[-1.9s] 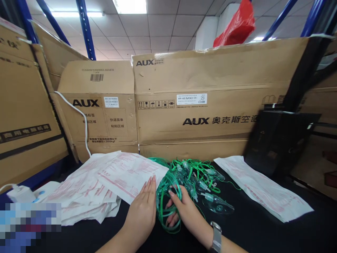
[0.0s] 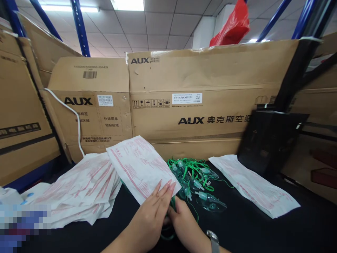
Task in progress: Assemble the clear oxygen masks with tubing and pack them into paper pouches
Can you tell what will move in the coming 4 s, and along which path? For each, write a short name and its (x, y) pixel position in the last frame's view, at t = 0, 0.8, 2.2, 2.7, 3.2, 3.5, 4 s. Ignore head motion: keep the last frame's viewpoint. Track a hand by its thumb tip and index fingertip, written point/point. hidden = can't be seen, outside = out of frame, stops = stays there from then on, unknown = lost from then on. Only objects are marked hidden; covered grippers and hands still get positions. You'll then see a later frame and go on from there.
white paper pouch with clear side: (142, 169) (151, 175) (170, 190) (147, 165) (153, 187) (154, 198) (189, 145)
oxygen mask with coiled green tubing: (170, 219) (171, 224) hidden (150, 169) (153, 191) (153, 199) (192, 151)
left hand: (161, 208)/(173, 189) (161, 211)/(175, 192) (138, 190)/(153, 173) (150, 179)/(146, 167) (143, 173)/(146, 169) (138, 169)/(144, 170) (139, 173)/(143, 169)
right hand: (159, 200)/(158, 193) (161, 197)/(158, 187) (197, 175)/(196, 165) (176, 184)/(178, 163) (168, 188)/(162, 183) (165, 195)/(158, 197) (209, 160)/(206, 158)

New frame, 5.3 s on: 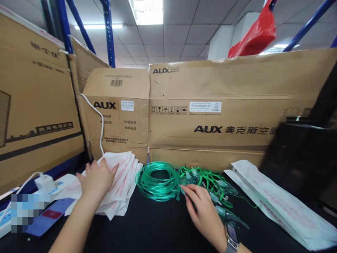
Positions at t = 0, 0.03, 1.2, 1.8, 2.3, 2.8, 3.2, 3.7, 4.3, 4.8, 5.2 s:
clear oxygen mask: hidden hidden (199, 200) (194, 192) (186, 211) (189, 218) (187, 221) (189, 237) (188, 229) (167, 203) (167, 205)
left hand: (118, 162)/(107, 160) (116, 162)/(102, 162) (184, 236)/(192, 216) (176, 205)/(175, 196) (184, 220)/(185, 200) (187, 230)/(175, 204) (189, 243)/(179, 212) outside/(179, 225) outside/(177, 223) (173, 198)/(168, 205) (174, 200)/(171, 206)
right hand: (188, 195)/(181, 185) (187, 198)/(180, 188) (199, 188)/(201, 190) (198, 188)/(202, 199) (184, 202)/(183, 217) (189, 208)/(196, 216) (188, 214)/(193, 221) (189, 223)/(194, 228) (188, 209)/(192, 218) (222, 190)/(217, 188) (210, 192)/(210, 189)

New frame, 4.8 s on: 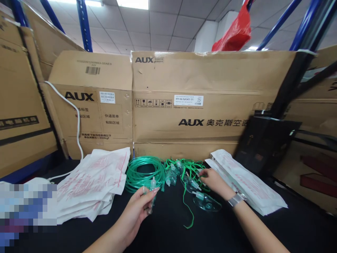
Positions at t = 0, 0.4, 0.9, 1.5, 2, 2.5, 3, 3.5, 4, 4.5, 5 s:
right hand: (203, 177)/(199, 176) (193, 180)/(192, 177) (198, 173)/(195, 171) (204, 176)/(202, 177) (196, 179)/(196, 175) (199, 173)/(196, 174) (194, 170)/(192, 172) (188, 198)/(184, 198) (186, 187)/(181, 189) (184, 187)/(181, 188) (188, 208)/(185, 207)

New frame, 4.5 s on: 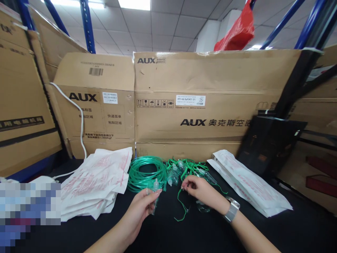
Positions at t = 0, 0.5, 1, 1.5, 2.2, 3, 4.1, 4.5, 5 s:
clear oxygen mask: (153, 197) (153, 196) (153, 196) (153, 197) (160, 194) (160, 197) stops
small metal nose clip: (186, 209) (184, 203) (181, 197) (179, 191) (163, 205) (163, 210) (163, 205) (165, 210) (169, 209)
left hand: (160, 192)/(155, 199) (159, 191)/(154, 199) (159, 191)/(155, 199) (160, 191)/(155, 199) (159, 188)/(161, 193) (161, 189)/(160, 201) (164, 197)/(160, 202) (166, 199)/(163, 200) (171, 208)/(168, 201)
right hand: (186, 187)/(183, 188) (190, 208)/(187, 207) (187, 196)/(185, 197) (181, 185)/(182, 186) (165, 211)/(166, 211) (164, 212)/(169, 214) (165, 205)/(165, 204) (166, 207)/(165, 201) (170, 207)/(168, 196)

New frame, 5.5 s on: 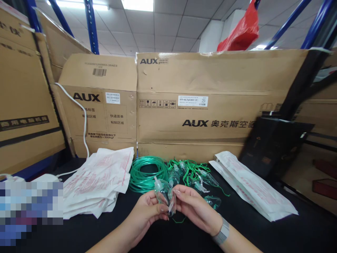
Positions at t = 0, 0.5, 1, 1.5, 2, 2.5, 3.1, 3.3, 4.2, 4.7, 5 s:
clear oxygen mask: (164, 195) (165, 194) (165, 196) (165, 193) (163, 192) (161, 193) (163, 192) (164, 192) (163, 194) (158, 195) (156, 195)
left hand: (170, 207)/(166, 202) (169, 206)/(167, 203) (170, 208)/(168, 204) (168, 200)/(163, 203) (167, 197)/(164, 200) (169, 203)/(165, 200) (168, 203)/(164, 200) (168, 204)/(164, 203) (169, 206)/(166, 203) (170, 208)/(164, 205) (172, 207)/(162, 203)
right hand: (177, 191)/(175, 197) (176, 197)/(175, 201) (173, 201)/(174, 206) (175, 197)/(177, 204) (172, 210)/(172, 199) (174, 210)/(172, 199) (173, 210)/(171, 206) (172, 211)/(172, 208) (173, 207)/(175, 209) (174, 202)/(174, 205) (172, 199)/(171, 201)

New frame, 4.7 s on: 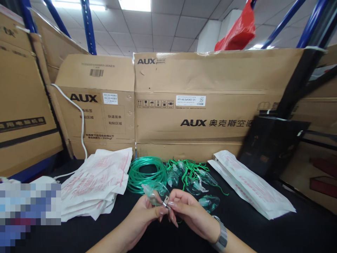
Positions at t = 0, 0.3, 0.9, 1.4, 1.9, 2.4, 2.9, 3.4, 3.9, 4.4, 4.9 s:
clear oxygen mask: (156, 195) (154, 196) (155, 198) (156, 201) (159, 202) (157, 195) (159, 196) (164, 204) (163, 200) (167, 207) (164, 199)
small metal nose clip: (166, 202) (165, 204) (166, 201) (166, 203) (166, 202) (166, 200) (169, 205) (173, 213) (171, 209) (174, 220) (168, 209)
left hand: (168, 208)/(162, 205) (170, 207)/(160, 204) (169, 210)/(161, 203) (168, 211)/(162, 202) (169, 215)/(164, 204) (167, 206)/(158, 202) (169, 207)/(164, 202) (174, 223)/(171, 209) (172, 217)/(170, 210) (175, 227)/(175, 213) (168, 211)/(174, 210)
right hand: (171, 202)/(172, 206) (170, 199)/(169, 201) (172, 193)/(169, 199) (169, 200)/(168, 204) (171, 200)/(170, 199) (171, 194)/(168, 196) (172, 193)/(171, 201) (174, 197)/(173, 194) (175, 192)/(169, 188) (173, 199)/(176, 207) (175, 204)/(165, 202)

